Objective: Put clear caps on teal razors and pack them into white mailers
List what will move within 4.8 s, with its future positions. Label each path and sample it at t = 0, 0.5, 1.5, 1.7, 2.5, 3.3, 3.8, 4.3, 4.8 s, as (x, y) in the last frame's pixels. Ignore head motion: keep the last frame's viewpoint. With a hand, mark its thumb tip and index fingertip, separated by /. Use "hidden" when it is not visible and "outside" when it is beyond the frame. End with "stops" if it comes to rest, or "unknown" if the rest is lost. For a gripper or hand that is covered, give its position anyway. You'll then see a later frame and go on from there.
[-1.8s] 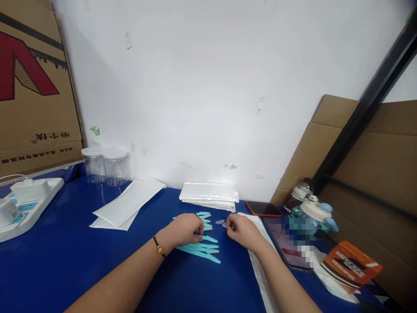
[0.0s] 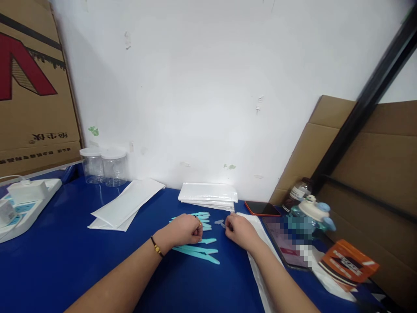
teal razor: (203, 241) (204, 238) (203, 229) (200, 225) hidden hidden hidden hidden hidden
teal razor: (199, 250) (199, 250) (199, 250) (199, 250) (205, 225) (205, 229) (206, 230) hidden hidden
teal razor: (197, 255) (197, 255) (197, 255) (197, 255) (197, 255) (197, 255) (202, 256) (202, 232) (204, 232)
clear razor cap: (223, 225) (225, 220) (212, 228) hidden hidden hidden hidden hidden hidden
clear razor cap: hidden hidden (231, 223) (230, 223) (219, 223) (214, 227) hidden hidden hidden
clear razor cap: (218, 222) (218, 222) (218, 222) (218, 222) (218, 222) (218, 222) (221, 225) (218, 231) (214, 232)
left hand: (199, 241)/(199, 241) (199, 238)/(198, 237) (198, 228)/(198, 230) (197, 225)/(200, 220) (199, 227)/(200, 229) (200, 230)/(201, 232) (199, 262)/(201, 251) (191, 232)/(193, 236) (195, 233)/(197, 236)
right hand: (231, 227)/(229, 229) (226, 221)/(223, 221) (230, 216)/(228, 215) (235, 223)/(232, 221) (225, 221)/(224, 220) (225, 217)/(222, 219) (225, 224)/(223, 226) (221, 233)/(218, 232) (216, 234)/(214, 234)

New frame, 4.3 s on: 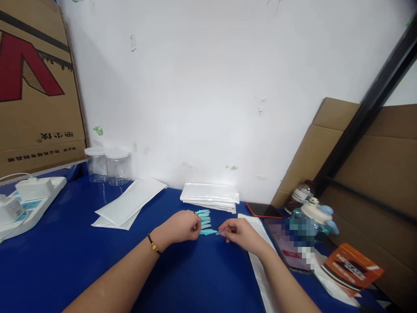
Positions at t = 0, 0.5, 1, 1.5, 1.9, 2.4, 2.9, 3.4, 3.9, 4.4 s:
white bubble mailer: (262, 271) (262, 271) (262, 271) (262, 271) (262, 271) (262, 271) (262, 271) (262, 271) (264, 265) (245, 267)
bunch of teal razors: (203, 218) (203, 218) (202, 223) (211, 223) (213, 222) (224, 210) (219, 224) (274, 238) (311, 247) (331, 268)
clear razor cap: (220, 232) (215, 233) (210, 236) hidden hidden hidden hidden hidden hidden hidden
left hand: (193, 232)/(195, 236) (197, 233)/(198, 237) (201, 236)/(197, 207) (200, 233)/(200, 220) (198, 228)/(200, 222) (217, 215)/(219, 212) (226, 226)/(223, 222) (242, 269)/(236, 247) outside (276, 311)/(255, 236)
right hand: (222, 234)/(220, 232) (218, 235)/(216, 234) (215, 235)/(212, 230) (223, 222)/(220, 218) (224, 219)/(221, 216) (227, 202)/(222, 187) (217, 210)/(220, 188) (254, 208)/(246, 216) (302, 213)/(302, 223) (316, 232)/(308, 237)

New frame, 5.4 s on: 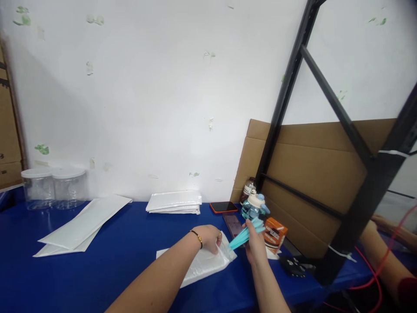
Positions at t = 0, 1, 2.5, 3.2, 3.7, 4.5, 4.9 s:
white bubble mailer: (201, 263) (186, 251) (177, 239) (164, 214) (172, 189) stops
white bubble mailer: (87, 222) (87, 222) (87, 222) (87, 222) (87, 222) (95, 217) (102, 216)
bunch of teal razors: (246, 234) (218, 195) hidden hidden hidden hidden hidden
left hand: (216, 256)/(219, 250) (202, 250)/(204, 223) (196, 235)/(200, 228) (146, 224)/(148, 222) (152, 205)/(162, 198) (103, 225)/(93, 210) (107, 219)/(106, 207)
right hand: (247, 220)/(246, 227) (207, 196)/(205, 204) (208, 194)/(205, 203) (201, 218)/(201, 220) (202, 196)/(194, 194) (202, 205)/(200, 198) (199, 209)/(196, 204)

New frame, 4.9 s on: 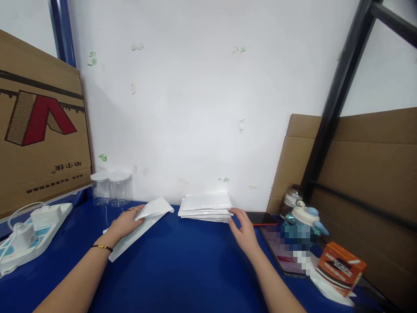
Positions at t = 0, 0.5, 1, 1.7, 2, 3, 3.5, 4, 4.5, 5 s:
white bubble mailer: (142, 216) (189, 248) (200, 212) (218, 204) (206, 211) (150, 253) (142, 255) (139, 251) (177, 218) (184, 213)
bunch of teal razors: hidden hidden hidden (233, 231) (238, 228) (221, 244) (223, 250) stops
left hand: (146, 218)/(145, 206) (194, 241)/(202, 248) (169, 209)/(180, 204) (222, 196)/(210, 169) (187, 195)/(177, 177) (130, 239)/(126, 234) (123, 246)/(118, 240) (119, 242)/(118, 239) (162, 204)/(155, 187) (174, 200)/(169, 187)
right hand: (232, 218)/(228, 212) (220, 226)/(218, 219) (225, 225)/(224, 220) (226, 219)/(224, 226) (230, 216)/(231, 225) (229, 224)/(233, 235) (217, 230)/(218, 230) (203, 251)/(200, 250) (235, 236)/(231, 237) (227, 246)/(224, 245)

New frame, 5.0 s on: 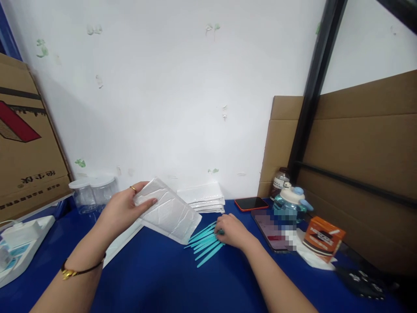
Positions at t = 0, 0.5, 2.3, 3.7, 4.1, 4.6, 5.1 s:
white bubble mailer: (167, 211) (158, 196) (257, 247) (254, 244) stops
bunch of teal razors: (207, 243) (204, 243) (166, 249) (186, 263) stops
teal razor: hidden hidden hidden hidden (189, 248) (191, 246) (191, 235)
clear razor cap: hidden hidden hidden (206, 231) (211, 226) stops
clear razor cap: hidden hidden hidden hidden hidden (202, 242) (213, 231)
left hand: (156, 199)/(151, 187) (132, 196)/(129, 190) (241, 248)/(245, 225) (186, 233)/(187, 231) (190, 229)/(191, 228) (191, 245)/(190, 242) (186, 237)/(188, 237)
right hand: (219, 235)/(216, 235) (217, 262)/(206, 223) (187, 266)/(183, 236) (210, 234)/(210, 233) (215, 227)/(212, 227) (204, 242)/(204, 240) (217, 232)/(216, 234)

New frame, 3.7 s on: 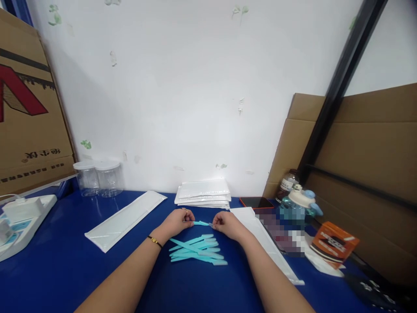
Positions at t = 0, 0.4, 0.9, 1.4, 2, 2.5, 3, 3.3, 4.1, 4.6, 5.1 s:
teal razor: hidden (193, 240) (196, 238) (196, 227) (199, 223) (199, 223) (199, 223) (199, 223) hidden hidden hidden
teal razor: hidden hidden hidden (195, 245) (197, 244) (201, 233) (200, 226) (198, 225) hidden hidden hidden
teal razor: hidden hidden hidden hidden hidden hidden (199, 246) (198, 243) (197, 227) hidden hidden
teal razor: hidden hidden hidden hidden hidden hidden hidden hidden (197, 242) (200, 245) (199, 230)
clear razor cap: (211, 225) (216, 220) (217, 219) (217, 218) hidden hidden hidden hidden hidden hidden hidden
clear razor cap: hidden hidden (207, 235) (219, 225) hidden hidden hidden hidden hidden hidden hidden
clear razor cap: hidden hidden hidden hidden (209, 240) (214, 232) (216, 226) hidden hidden hidden hidden
clear razor cap: hidden hidden hidden hidden hidden hidden hidden (211, 247) (221, 227) hidden hidden
clear razor cap: hidden hidden hidden hidden hidden hidden hidden hidden (215, 245) (210, 247) (216, 232)
left hand: (191, 225)/(192, 223) (195, 221)/(195, 220) (196, 237)/(195, 234) (191, 228)/(192, 229) (196, 244)/(195, 239) (195, 235)/(195, 234) (195, 231)/(194, 227) (189, 245)/(191, 240) (194, 229)/(192, 226) (196, 249)/(196, 241) (195, 232)/(192, 231)
right hand: (215, 228)/(215, 228) (220, 221)/(218, 221) (209, 235)/(209, 234) (222, 227)/(221, 229) (211, 243)/(210, 239) (215, 234)/(215, 234) (216, 229)/(216, 231) (206, 238)/(207, 242) (224, 228)/(222, 228) (210, 250)/(210, 244) (219, 234)/(220, 236)

